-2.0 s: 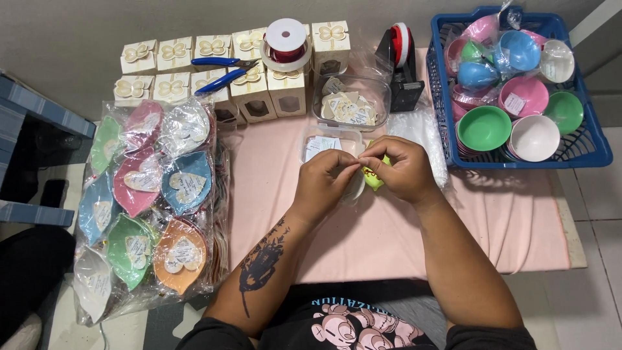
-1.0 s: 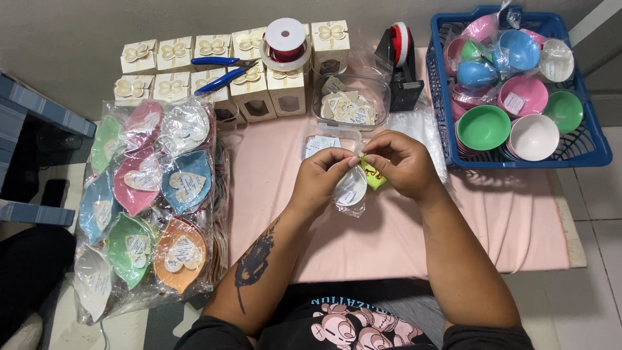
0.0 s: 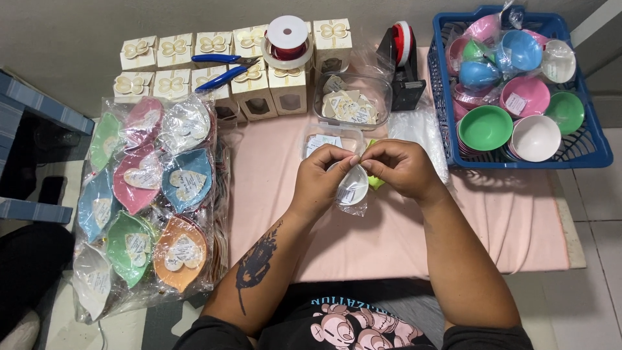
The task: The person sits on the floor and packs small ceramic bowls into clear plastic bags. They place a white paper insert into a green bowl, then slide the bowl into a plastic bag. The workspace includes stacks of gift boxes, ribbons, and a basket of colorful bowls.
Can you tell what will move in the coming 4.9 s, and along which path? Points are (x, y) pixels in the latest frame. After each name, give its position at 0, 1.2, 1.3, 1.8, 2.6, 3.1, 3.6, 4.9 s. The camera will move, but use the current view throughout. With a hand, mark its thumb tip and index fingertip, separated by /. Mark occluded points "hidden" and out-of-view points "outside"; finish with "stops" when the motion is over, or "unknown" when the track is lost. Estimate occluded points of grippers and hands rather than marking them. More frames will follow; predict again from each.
white bowl in clear plastic bag: (351, 186) (350, 184) (350, 183) (348, 175) stops

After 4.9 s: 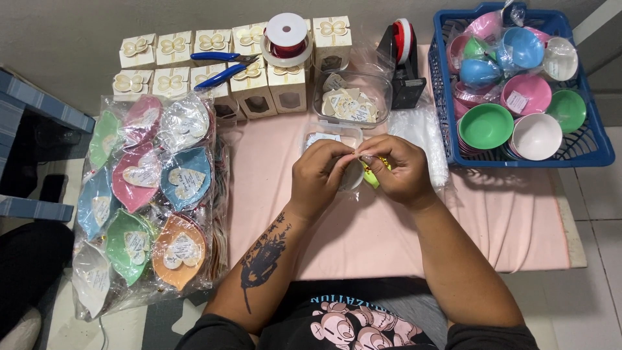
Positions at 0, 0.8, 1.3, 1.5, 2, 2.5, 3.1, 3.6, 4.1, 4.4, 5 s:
white bowl in clear plastic bag: (350, 174) (350, 171) (351, 177) (353, 179) (351, 187) (348, 186) (351, 154) (344, 157) (354, 139) (367, 120) (361, 142)
left hand: (351, 154)/(351, 152) (352, 155)/(349, 149) (351, 155)/(352, 156) (352, 156)/(354, 156) (349, 165)/(363, 165) (353, 169)/(369, 171) (338, 150)/(344, 130) (320, 155)/(316, 122) (315, 154)/(320, 119) (321, 150)/(324, 120) (343, 152)/(338, 128)
right hand: (362, 155)/(365, 156) (369, 148)/(369, 147) (361, 154)/(360, 150) (363, 154)/(363, 153) (369, 165)/(376, 167) (368, 165)/(374, 172) (379, 143)/(385, 161) (371, 151)/(372, 163) (386, 141)/(382, 159) (397, 133)/(391, 148) (390, 142)/(391, 160)

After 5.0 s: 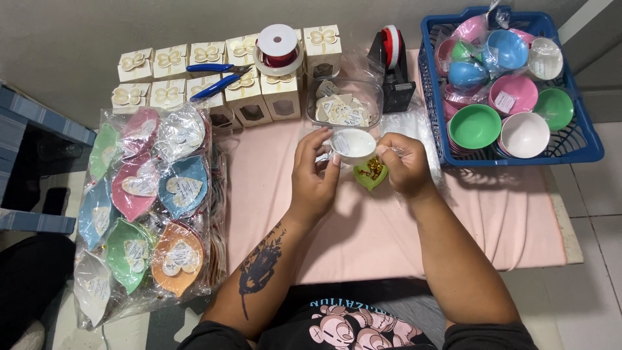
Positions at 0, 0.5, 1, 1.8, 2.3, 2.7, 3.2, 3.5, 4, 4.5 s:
white bowl in clear plastic bag: (352, 145) (354, 139) (437, 67) (450, 83) stops
left hand: (335, 156)/(329, 132) (344, 163)/(334, 137) (337, 166)/(340, 144) (340, 166)/(349, 150) (344, 171)/(356, 157) (356, 182)/(371, 174) (384, 200)/(397, 199) (400, 205)/(410, 187) (397, 202)/(407, 183) (400, 205)/(416, 188)
right hand: (380, 144)/(382, 162) (383, 132)/(377, 131) (458, 81)/(453, 79) (452, 103)/(452, 96) (451, 158)/(442, 152) (431, 191)/(428, 192) (424, 186)/(426, 182) (421, 186)/(425, 179) (426, 181)/(426, 185) (432, 184)/(428, 184)

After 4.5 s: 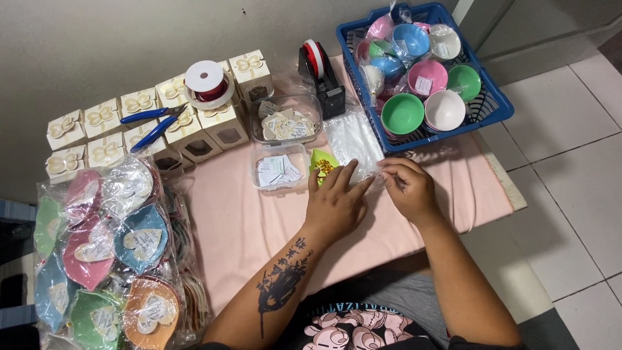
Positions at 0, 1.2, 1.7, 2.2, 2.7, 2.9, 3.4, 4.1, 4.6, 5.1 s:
clear plastic bag: (356, 149) (351, 176) (306, 160) (308, 161) (296, 155) (289, 143) (298, 159) (300, 155) (311, 159) (303, 163)
left hand: (360, 199)/(370, 180) (323, 163)/(325, 165) (272, 154)/(278, 157) (274, 156)/(279, 153) (274, 156)/(269, 144) (276, 156)/(244, 140) (277, 152)/(293, 140) (281, 156)/(288, 128) (295, 159)/(308, 155) (293, 160)/(306, 159)
right hand: (383, 172)/(380, 173) (404, 161)/(397, 135) (333, 138)/(342, 132) (333, 142)/(339, 139) (327, 154)/(326, 151) (336, 146)/(325, 134) (301, 186)/(291, 175) (302, 194)/(289, 180) (346, 187)/(335, 170) (421, 105)/(426, 103)

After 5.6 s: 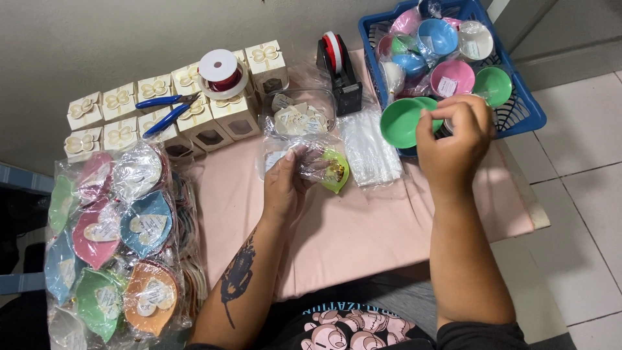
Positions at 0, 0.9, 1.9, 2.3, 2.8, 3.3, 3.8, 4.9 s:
green bowl: (404, 123) (301, 146) (298, 150) (290, 147) (286, 147) (298, 149) (295, 154) (241, 149)
clear plastic bag: (303, 151) (292, 144) (293, 150) (297, 145) (292, 144) (298, 150) (302, 152) (262, 151)
left hand: (291, 152)/(307, 148) (281, 148)/(282, 133) (283, 153)/(273, 136) (274, 151)/(269, 133) (266, 151)/(263, 133) (268, 150)/(270, 131) (287, 152)/(280, 135) (261, 143)/(200, 133)
right hand: (427, 111)/(436, 122) (313, 129)/(310, 128) (319, 133)/(315, 129) (329, 131)/(328, 128) (314, 144)/(329, 135) (320, 140)/(324, 143) (324, 135)/(329, 141) (303, 161)/(298, 156)

